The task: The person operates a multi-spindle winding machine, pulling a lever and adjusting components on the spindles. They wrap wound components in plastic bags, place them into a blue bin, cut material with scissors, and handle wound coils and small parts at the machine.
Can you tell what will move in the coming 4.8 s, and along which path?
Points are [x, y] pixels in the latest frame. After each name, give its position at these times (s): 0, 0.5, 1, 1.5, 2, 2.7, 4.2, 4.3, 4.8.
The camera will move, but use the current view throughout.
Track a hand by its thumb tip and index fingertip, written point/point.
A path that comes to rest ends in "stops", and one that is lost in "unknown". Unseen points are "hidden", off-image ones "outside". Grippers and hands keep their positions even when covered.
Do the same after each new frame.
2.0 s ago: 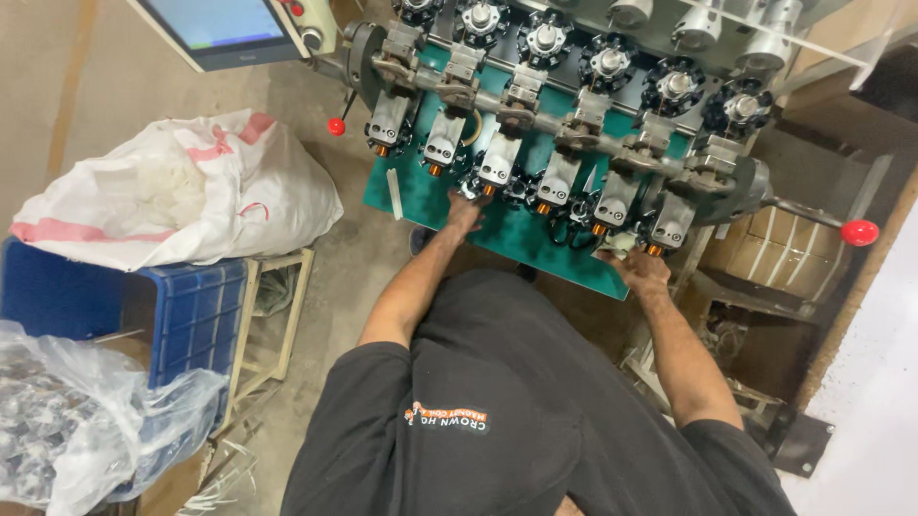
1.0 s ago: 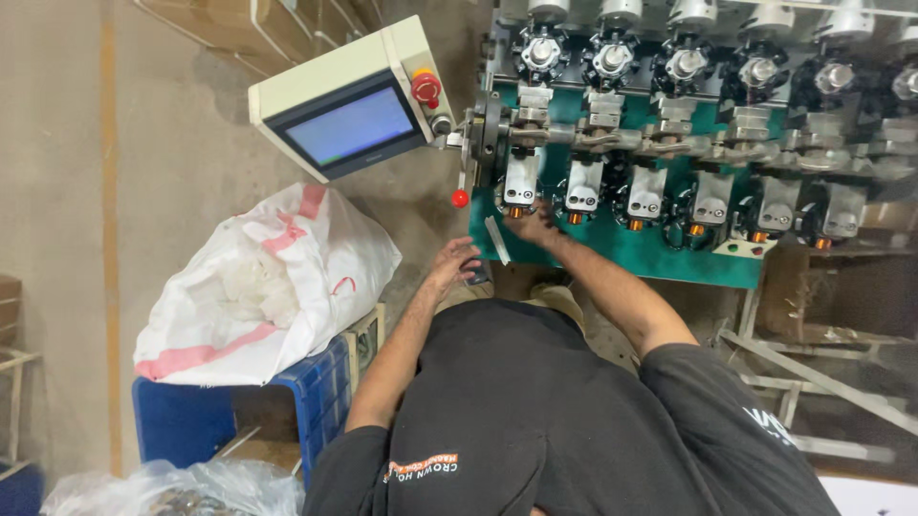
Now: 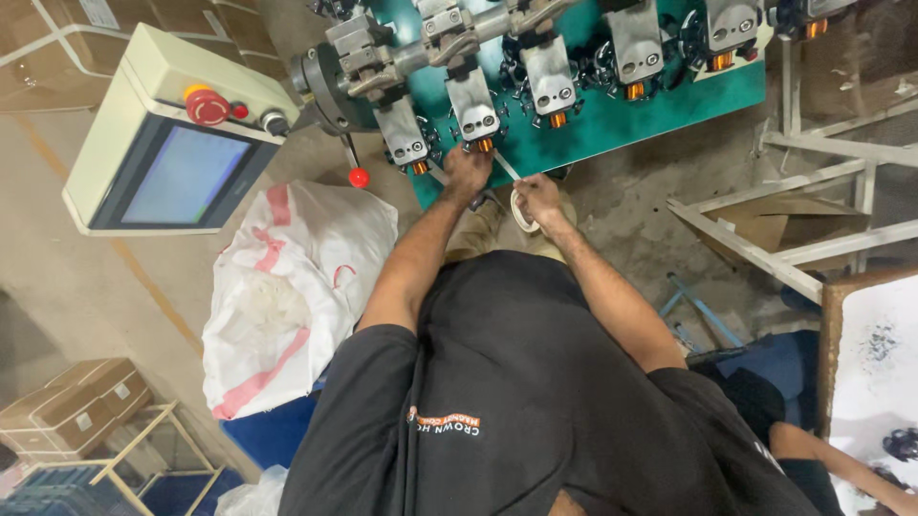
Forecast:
roll of masking tape: [524, 212] [528, 216] [518, 206] [519, 220] [518, 219] [506, 210] [491, 217] [490, 217] [499, 223]
strip of masking tape: hidden hidden [507, 189] [495, 171] stops
left hand: [501, 140]/[494, 130] [485, 124]/[449, 103] [511, 171]/[502, 171] [487, 139]/[461, 125] [487, 158]/[476, 158] [512, 197]/[504, 199] [455, 147]/[439, 144] [460, 150]/[440, 145] [486, 189]/[478, 188]
right hand: [510, 173]/[512, 175] [526, 173]/[521, 173] [510, 188]/[512, 176] [511, 181]/[509, 182] [501, 190]/[503, 185] [500, 198]/[489, 183] [480, 181]/[482, 185] [485, 182]/[487, 185] [481, 200]/[479, 198]

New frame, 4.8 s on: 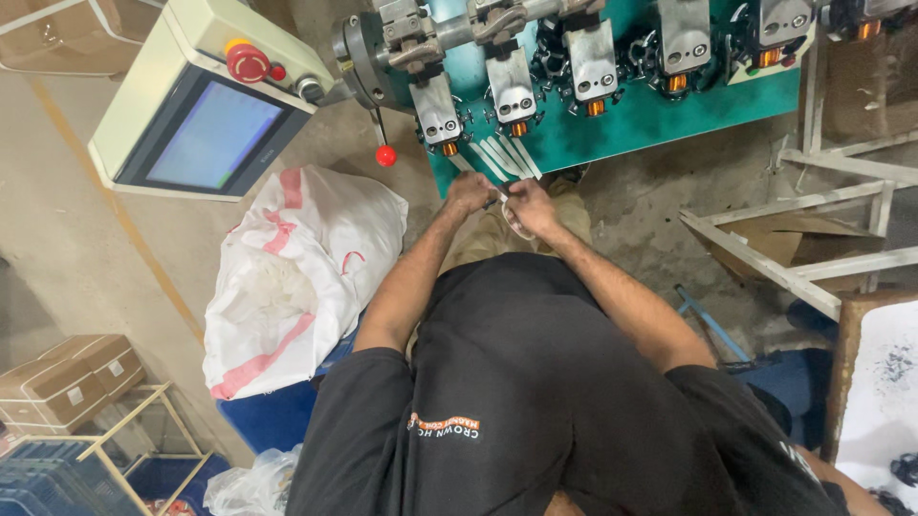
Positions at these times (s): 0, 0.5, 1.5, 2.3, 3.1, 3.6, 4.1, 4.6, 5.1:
roll of masking tape: [516, 218] [519, 220] [518, 225] [520, 96] stops
black-handled scissors: hidden hidden hidden hidden hidden [702, 67] [827, 156] outside outside
left hand: [507, 182]/[498, 181] [484, 143]/[469, 147] [468, 143]/[451, 132] [404, 262]/[412, 266] [432, 227]/[433, 232] [455, 206]/[456, 212] [627, 176]/[637, 177] outside outside
right hand: [501, 193]/[500, 191] [511, 182]/[506, 184] [506, 185]/[505, 188] [661, 47]/[690, 23] [674, 3]/[688, 0] [666, 55]/[672, 58] [825, 187]/[818, 167] outside outside

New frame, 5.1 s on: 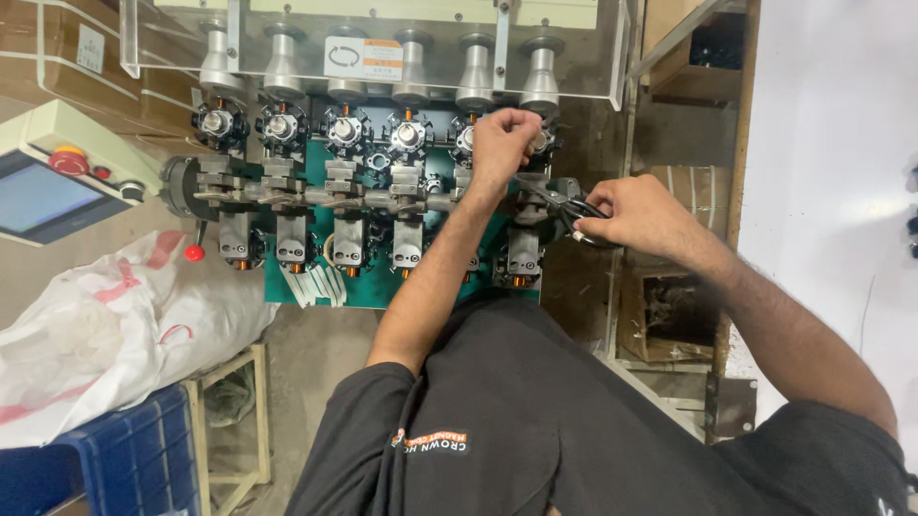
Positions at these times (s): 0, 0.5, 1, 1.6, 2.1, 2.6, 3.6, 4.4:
black-handled scissors: [569, 209] [569, 213] [501, 198] [527, 215] [442, 195] [489, 214] [392, 189] [361, 184]
left hand: [536, 122]/[536, 125] [512, 172]/[521, 167] [468, 139]/[464, 141] [453, 172]/[463, 161] [410, 137]/[405, 138] [390, 160]/[396, 155] [352, 115]/[354, 113] [293, 140]/[287, 141]
right hand: [582, 229]/[595, 214] [587, 232]/[599, 216] [509, 216]/[526, 202] [536, 228]/[548, 213] [454, 209]/[471, 194] [501, 232]/[515, 218] [402, 201]/[421, 192] [370, 200]/[385, 178]

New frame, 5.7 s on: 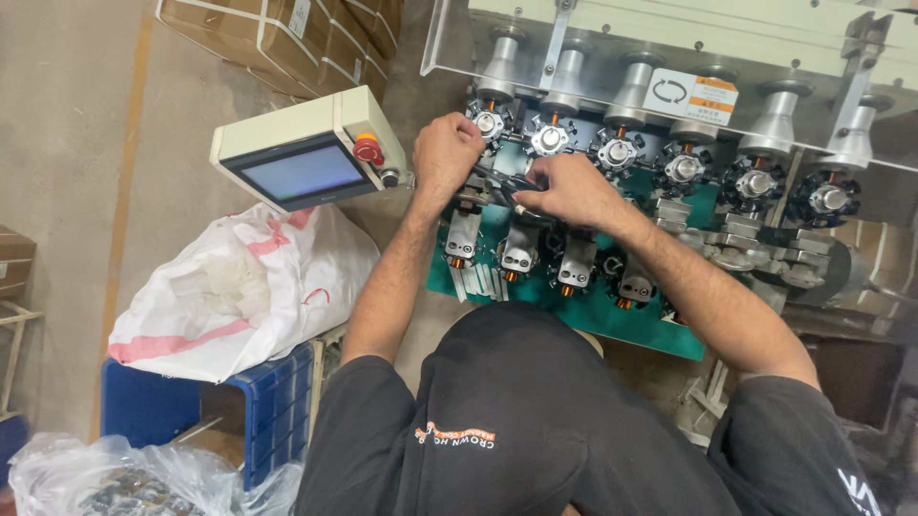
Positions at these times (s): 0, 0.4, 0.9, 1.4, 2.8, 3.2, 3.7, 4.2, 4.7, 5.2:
black-handled scissors: [514, 188] [530, 212] [577, 310] [618, 330] [629, 301] stops
black stator with copper coil: [460, 251] [460, 251] [460, 251] [460, 251] [460, 251] [465, 253] [464, 293] [476, 306] [496, 290] [441, 315]
left hand: [477, 136]/[473, 136] [463, 121]/[462, 118] [480, 168]/[489, 159] outside [437, 265]/[443, 264] [461, 209]/[475, 209] [477, 288]/[471, 275] [486, 287]/[484, 271] [504, 278]/[501, 261] [452, 307]/[452, 304]
right hand: [520, 203]/[538, 188] [540, 226]/[556, 216] [587, 324]/[584, 304] [615, 337]/[629, 336] [513, 320]/[514, 310] [496, 230]/[466, 238] [499, 281]/[495, 285] [516, 295]/[511, 289] [511, 317]/[512, 312] [509, 308]/[507, 313]

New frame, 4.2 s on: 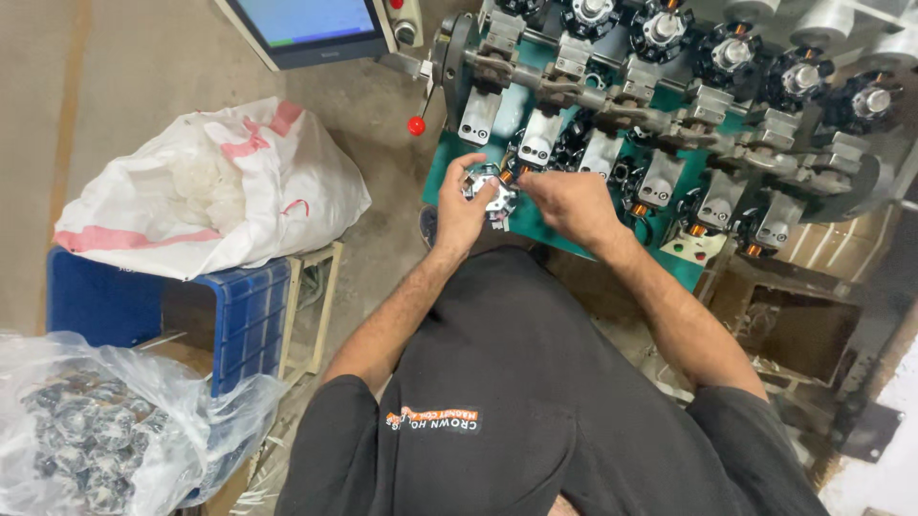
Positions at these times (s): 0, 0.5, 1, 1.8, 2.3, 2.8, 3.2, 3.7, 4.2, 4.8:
black stator with copper coil: [489, 191] [513, 174] [446, 209] [474, 239] [506, 231] [524, 224] [517, 222] [527, 210] [537, 197] [537, 197]
black stator with copper coil: [531, 156] [531, 156] [531, 156] [531, 156] [531, 156] [531, 156] [531, 156] [530, 164] [516, 215] [505, 203]
strip of masking tape: hidden hidden [506, 216] [499, 200] [520, 225] [538, 221] hidden hidden hidden hidden
left hand: [497, 180]/[493, 166] [517, 171]/[514, 155] [454, 207]/[452, 206] [480, 248]/[474, 211] [504, 225]/[517, 206] [526, 239]/[535, 188] [514, 192]/[520, 200] [527, 117]/[539, 116] [515, 221]/[518, 202] [512, 197]/[507, 181]
right hand: [529, 189]/[523, 182] [524, 208]/[525, 203] [505, 228]/[502, 233] [508, 204]/[507, 212] [539, 221]/[544, 224] [546, 241]/[550, 211] [530, 216]/[529, 216] [565, 150]/[527, 156] [530, 191]/[525, 198] [543, 199]/[540, 189]

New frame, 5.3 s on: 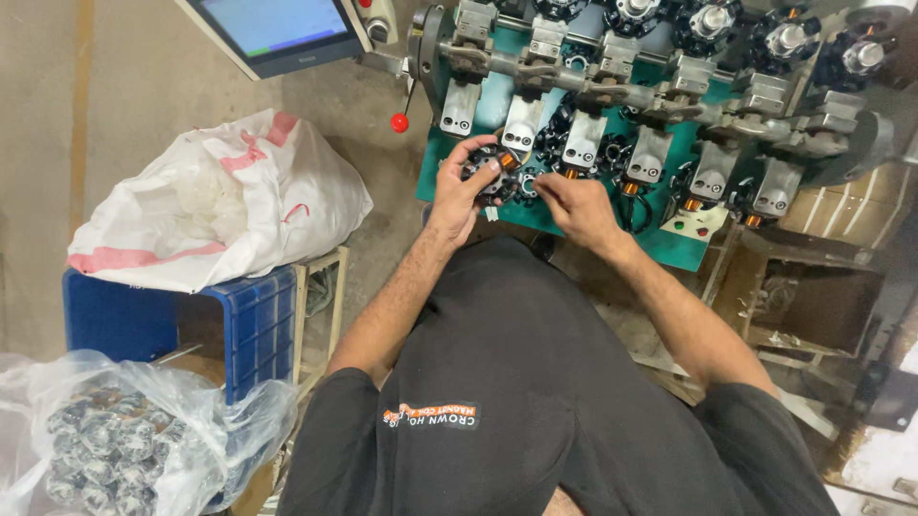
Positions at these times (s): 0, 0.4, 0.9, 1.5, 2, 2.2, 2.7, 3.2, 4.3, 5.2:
black stator with copper coil: [489, 175] [495, 180] [479, 172] [445, 219] [476, 197] [503, 196] [498, 233] [512, 169] hidden hidden
strip of masking tape: hidden hidden hidden [493, 190] [504, 196] [516, 203] [510, 238] hidden hidden hidden
left hand: [497, 167]/[494, 145] [482, 158]/[495, 152] [485, 171]/[485, 163] [459, 222]/[457, 208] [490, 205]/[494, 182] [499, 196]/[520, 182] [501, 236]/[521, 207] [545, 176]/[542, 142] [543, 179]/[544, 171] [561, 126]/[575, 137]
right hand: [537, 182]/[534, 176] [526, 174]/[522, 167] [517, 203]/[519, 202] [499, 200]/[497, 206] [523, 206]/[527, 211] [536, 180]/[542, 183] [514, 238]/[521, 227] [541, 193]/[546, 190] [600, 182]/[575, 187] [595, 156]/[561, 166]

